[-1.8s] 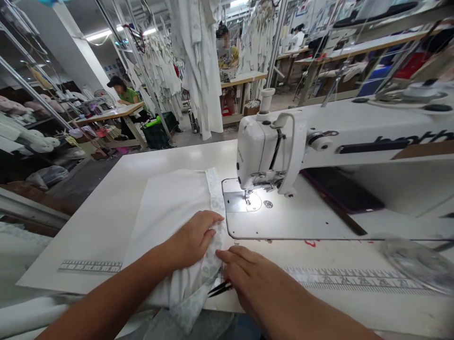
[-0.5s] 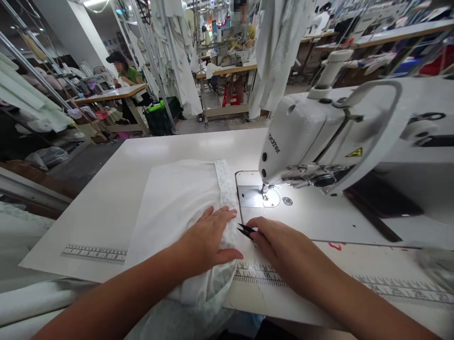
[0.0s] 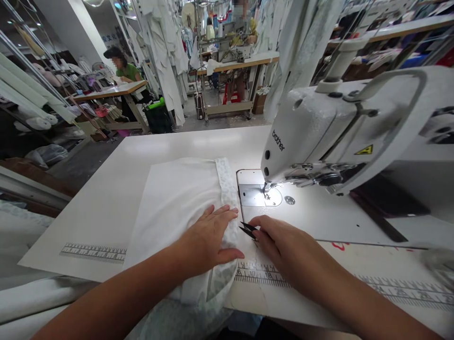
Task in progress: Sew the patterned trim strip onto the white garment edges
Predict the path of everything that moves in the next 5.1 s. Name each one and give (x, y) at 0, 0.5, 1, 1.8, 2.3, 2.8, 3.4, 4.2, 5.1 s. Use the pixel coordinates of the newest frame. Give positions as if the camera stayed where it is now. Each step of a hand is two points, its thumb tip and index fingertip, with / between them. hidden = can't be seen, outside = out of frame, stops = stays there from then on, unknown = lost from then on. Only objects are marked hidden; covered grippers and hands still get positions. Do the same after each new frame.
left hand: (243, 259)/(241, 215) (242, 259)/(241, 216) (243, 259)/(241, 213) (232, 217)/(230, 225) (232, 221)/(236, 220) (231, 218)/(231, 226) (227, 214)/(229, 224) (227, 213)/(230, 223) (224, 206)/(227, 214)
right hand: (258, 231)/(250, 231) (258, 231)/(251, 231) (256, 223)/(248, 223) (258, 235)/(256, 239) (256, 237)/(257, 242) (252, 236)/(255, 242) (252, 235)/(253, 241) (251, 232)/(253, 240) (250, 231)/(250, 238)

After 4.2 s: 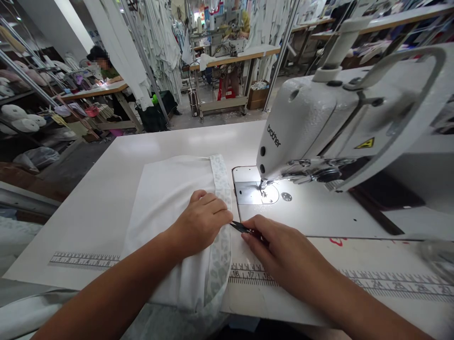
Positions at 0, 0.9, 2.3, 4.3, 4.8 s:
white garment with patterned trim: (176, 225) (175, 226) (158, 243) (167, 254) (167, 283)
red and black thread snips: (253, 232) (252, 233) (219, 261) (349, 226) (349, 226)
left hand: (222, 214)/(226, 224) (219, 206)/(223, 215) (201, 251)/(203, 247) outside outside
right hand: (248, 233)/(250, 240) (247, 232)/(247, 238) (213, 258)/(209, 250) (227, 333)/(221, 292) outside

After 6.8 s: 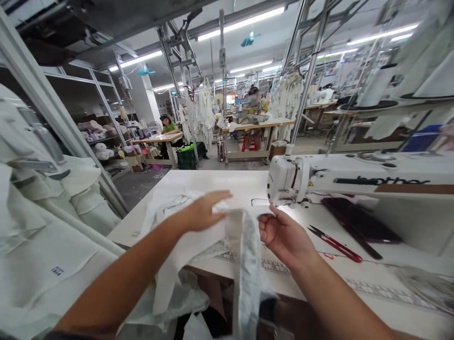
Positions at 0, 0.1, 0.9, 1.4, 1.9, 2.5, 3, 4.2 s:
white garment with patterned trim: (202, 246) (201, 250) (205, 248) (200, 249) (200, 249) (205, 241) (202, 232) (205, 235)
left hand: (224, 209)/(229, 191) (236, 230)/(240, 203) (244, 232)/(230, 232) (216, 212)/(219, 217) (216, 229)/(218, 232) (221, 218)/(226, 213) (218, 250)/(222, 248) (208, 274)/(216, 272)
right hand: (261, 203)/(263, 215) (259, 204)/(261, 217) (256, 232)/(253, 231) (244, 267)/(237, 271) (267, 274)/(250, 280) (229, 244)/(221, 246) (225, 242)/(218, 248) (217, 256)/(219, 264)

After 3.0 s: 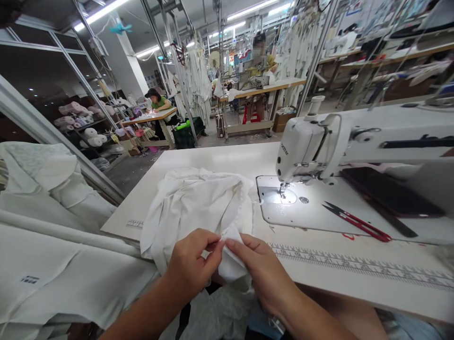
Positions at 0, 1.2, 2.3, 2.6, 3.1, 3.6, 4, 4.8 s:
white garment with patterned trim: (199, 225) (202, 228) (201, 224) (199, 218) (201, 225) (199, 225) (203, 222) (197, 193)
left hand: (219, 244)/(223, 241) (208, 272)/(217, 271) (222, 268)/(215, 261) (235, 240)/(245, 240) (255, 246)/(245, 253) (233, 229)/(246, 226) (240, 271)/(228, 246) (205, 214)/(228, 212)
right hand: (226, 237)/(218, 242) (217, 254)/(220, 261) (224, 271)/(231, 283) (233, 273)/(242, 278) (268, 238)/(265, 234) (270, 238)/(258, 211) (255, 150)/(245, 149) (290, 243)/(273, 233)

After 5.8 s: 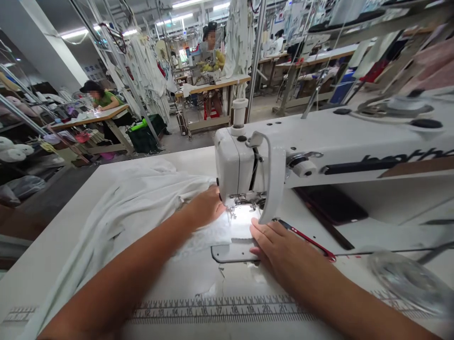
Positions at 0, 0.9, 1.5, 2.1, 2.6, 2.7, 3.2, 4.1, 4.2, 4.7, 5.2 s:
white garment with patterned trim: (138, 217) (143, 222) (149, 215) (146, 222) (147, 221) (145, 222) (148, 219) (142, 221) stops
left hand: (223, 204)/(224, 207) (225, 230)/(229, 230) (214, 227)/(216, 230) (226, 234)/(230, 239) (225, 230)/(229, 238) (224, 230)/(228, 239) (227, 227)/(230, 234) (237, 227)/(229, 229) (241, 232)/(229, 223) (229, 228)/(234, 228) (231, 234)/(237, 229)
right hand: (255, 242)/(247, 230) (251, 240)/(236, 237) (255, 246)/(233, 241) (246, 245)/(230, 230) (244, 241)/(233, 225) (244, 241)/(233, 226) (244, 239)/(232, 224) (252, 224)/(247, 230) (248, 222)/(245, 227) (252, 222)/(250, 232) (253, 226)/(251, 235)

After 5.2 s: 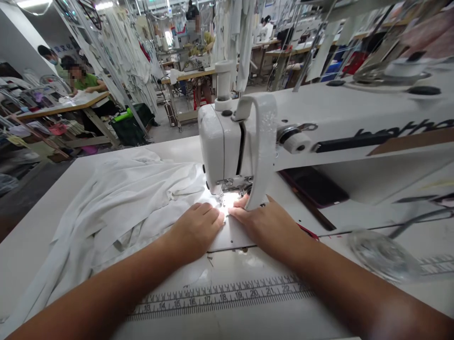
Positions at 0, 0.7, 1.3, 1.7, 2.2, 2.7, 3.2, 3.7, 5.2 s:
white garment with patterned trim: (124, 215) (123, 215) (122, 210) (129, 203) (134, 201) (127, 205) (122, 210) (137, 218) (137, 210)
left hand: (220, 222)/(226, 218) (216, 221)/(223, 221) (214, 212)/(220, 212) (214, 210)/(221, 206) (214, 209)/(220, 205) (213, 208)/(220, 205) (214, 208)/(220, 206) (202, 251)/(211, 258) (205, 222)/(212, 219)
right hand: (242, 213)/(240, 223) (246, 215)/(242, 223) (241, 210)/(233, 207) (236, 209)/(232, 203) (234, 209)/(236, 211) (233, 209)/(234, 207) (234, 208)/(236, 209) (246, 222)/(231, 220) (248, 220)/(224, 214)

